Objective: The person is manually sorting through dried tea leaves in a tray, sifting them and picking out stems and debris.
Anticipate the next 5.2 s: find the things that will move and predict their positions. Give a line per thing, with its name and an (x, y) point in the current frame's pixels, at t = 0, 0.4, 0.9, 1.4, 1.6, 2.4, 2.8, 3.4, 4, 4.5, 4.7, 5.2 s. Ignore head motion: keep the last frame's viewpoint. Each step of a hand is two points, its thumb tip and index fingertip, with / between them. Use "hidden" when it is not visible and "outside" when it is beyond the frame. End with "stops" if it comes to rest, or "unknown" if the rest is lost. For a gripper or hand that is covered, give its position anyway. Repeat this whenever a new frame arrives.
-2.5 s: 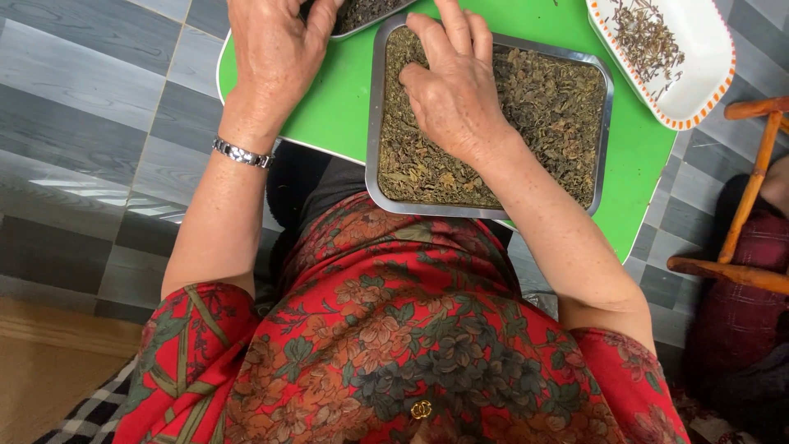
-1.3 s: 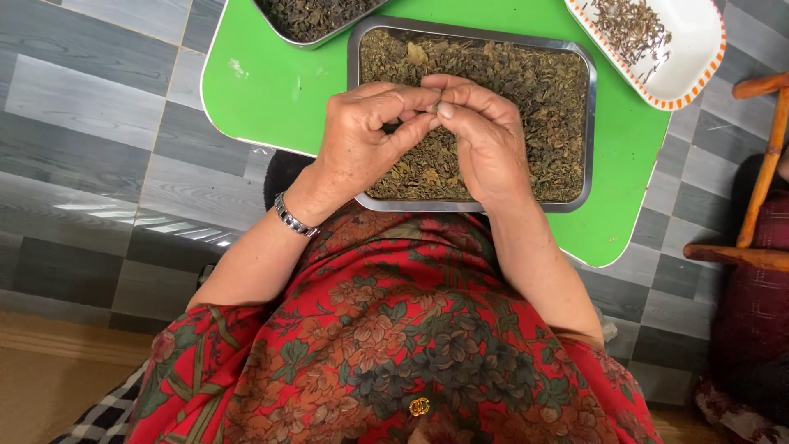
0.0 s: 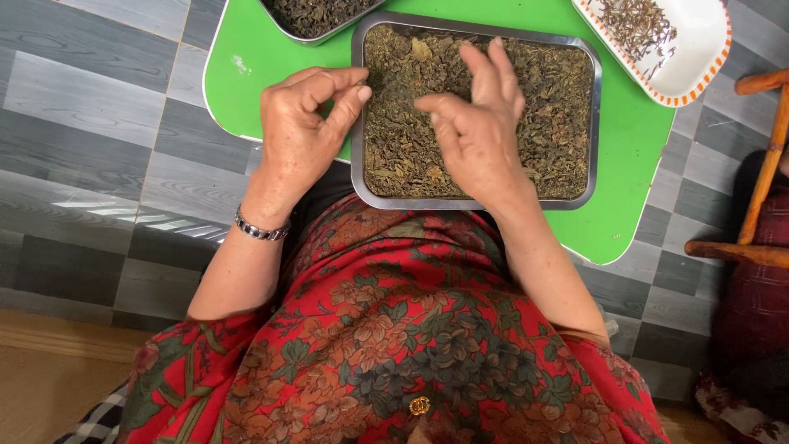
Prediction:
left hand: (368, 89)/(365, 81) (372, 90)/(372, 83) (394, 98)/(414, 100) (395, 87)/(405, 78) (411, 104)/(436, 98) (393, 91)/(426, 71) (384, 96)/(400, 93) (380, 103)/(405, 99) (365, 108)/(377, 89) (171, 372)/(276, 412) (214, 385)/(291, 422) (166, 253)/(274, 274)
right hand: (433, 115)/(418, 114) (462, 102)/(445, 105) (464, 94)/(437, 90) (485, 104)/(466, 100) (483, 108)/(465, 118) (447, 104)/(427, 104) (452, 95)/(423, 77) (453, 88)/(442, 96) (482, 96)/(456, 106) (502, 102)/(469, 96) (490, 111)/(455, 114) (442, 93)/(444, 108)

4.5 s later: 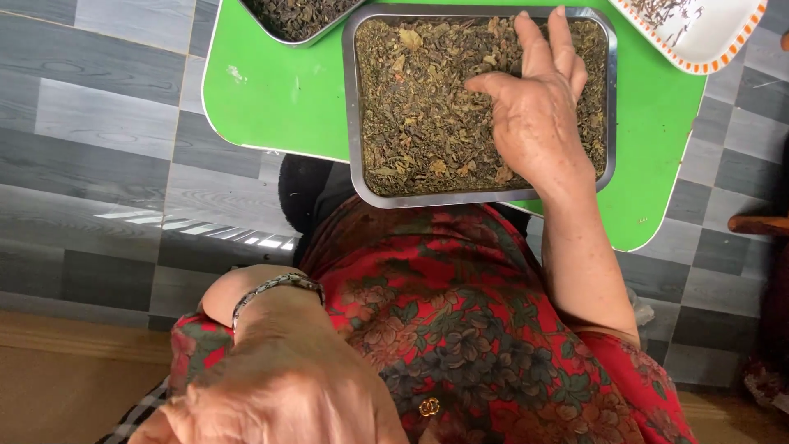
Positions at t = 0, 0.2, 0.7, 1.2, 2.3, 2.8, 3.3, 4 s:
left hand: (87, 441)/outside outside (124, 297)/(246, 302) (150, 233)/(251, 256) (452, 104)/(451, 87) (391, 31)/(378, 43) (308, 9)/(312, 1) (323, 65)/(335, 63)
right hand: (502, 90)/(466, 88) (490, 102)/(452, 108) (437, 87)/(440, 102) (429, 87)/(441, 100) (446, 91)/(433, 94) (467, 78)/(457, 72) (458, 105)/(424, 69) (448, 97)/(416, 83)

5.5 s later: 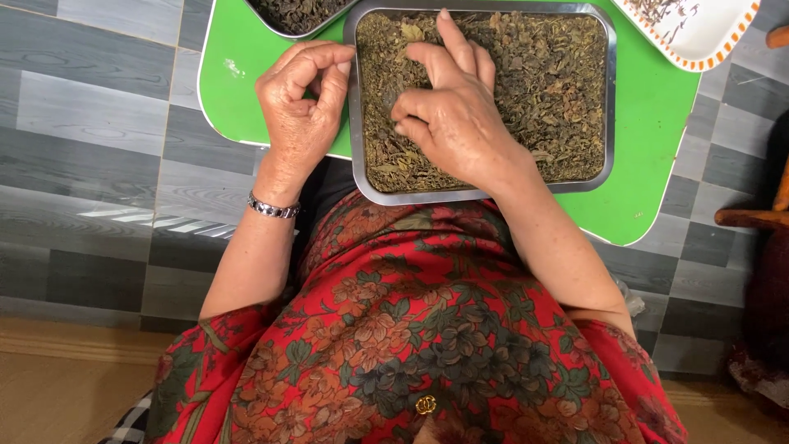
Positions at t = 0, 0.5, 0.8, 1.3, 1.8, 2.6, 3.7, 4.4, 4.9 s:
left hand: (344, 57)/(351, 56) (343, 56)/(350, 54) (343, 57)/(351, 56) (340, 58)/(348, 55) (343, 59)/(351, 57) (371, 90)/(390, 86) (401, 96)/(422, 90) (411, 125)/(431, 109) (414, 119)/(420, 116)
right hand: (396, 130)/(403, 123) (403, 121)/(394, 133) (422, 90)/(418, 91) (428, 79)/(426, 71) (426, 81)/(399, 68) (482, 119)/(462, 104) (522, 163)/(516, 144) (516, 164)/(511, 149) (514, 164)/(509, 149)

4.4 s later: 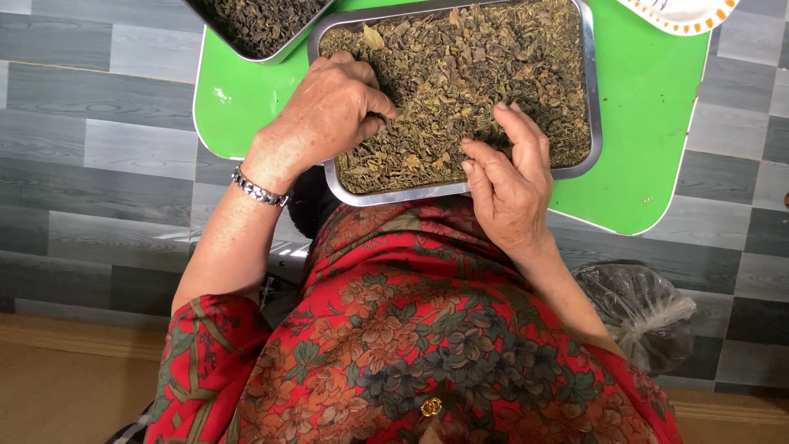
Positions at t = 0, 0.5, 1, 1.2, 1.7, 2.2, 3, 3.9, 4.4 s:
left hand: (382, 131)/(398, 113) (382, 124)/(386, 121) (380, 104)/(380, 106) (372, 77)/(364, 83) (350, 85)/(350, 81) (314, 81)/(308, 73) stops
right hand: (471, 157)/(467, 143) (469, 158)/(466, 143) (468, 157)/(466, 145) (467, 157)/(464, 146) (434, 128)/(411, 131) (432, 99)/(397, 75) (395, 111)/(397, 117) (376, 133)/(354, 151) (378, 122)/(365, 131)

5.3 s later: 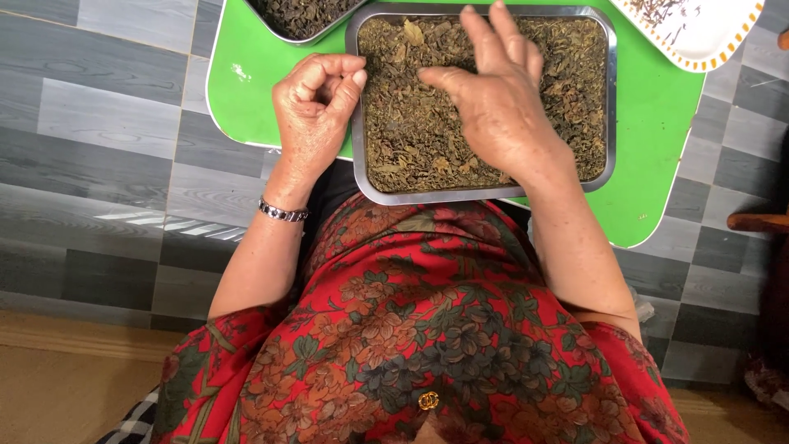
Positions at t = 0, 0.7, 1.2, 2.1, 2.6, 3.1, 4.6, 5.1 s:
small dried tea leaf piece: hidden hidden (429, 114) (434, 84) hidden hidden hidden hidden
left hand: (361, 72)/(359, 65) (424, 100)/(428, 102) (420, 115)/(434, 106) (432, 78)/(438, 89) outside (465, 138)/(468, 113) (431, 86)/(433, 91) (424, 103)/(437, 99)
right hand: (470, 102)/(417, 76) (474, 113)/(448, 121) (471, 122)/(458, 112) (477, 127)/(464, 113) (490, 135)/(487, 130) (509, 153)/(507, 145) (505, 151)/(504, 153) (504, 151)/(504, 153)

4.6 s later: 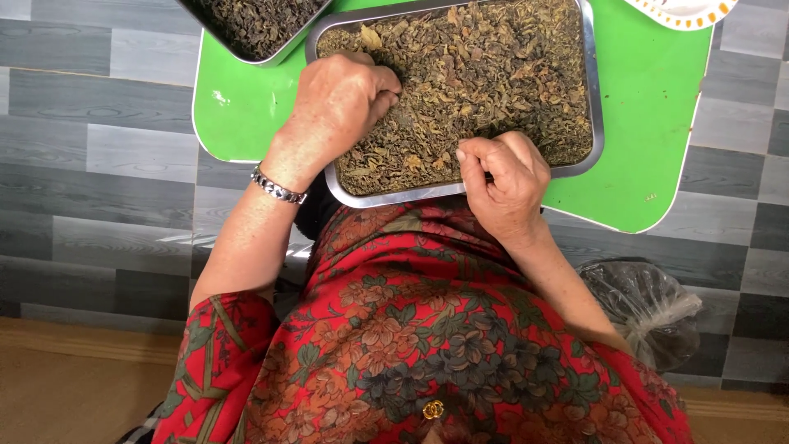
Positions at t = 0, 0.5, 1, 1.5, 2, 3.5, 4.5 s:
left hand: (393, 88)/(395, 93) (389, 105)/(402, 100) (386, 106)/(392, 115) (358, 106)/(362, 95) (350, 108)/(355, 93) (376, 97)/(395, 90) (355, 94)/(358, 96)
right hand: (466, 144)/(465, 146) (465, 145)/(465, 146) (467, 131)/(469, 135) (444, 105)/(413, 112) (381, 90)/(407, 112) (441, 78)/(424, 77) (431, 97)/(418, 110)

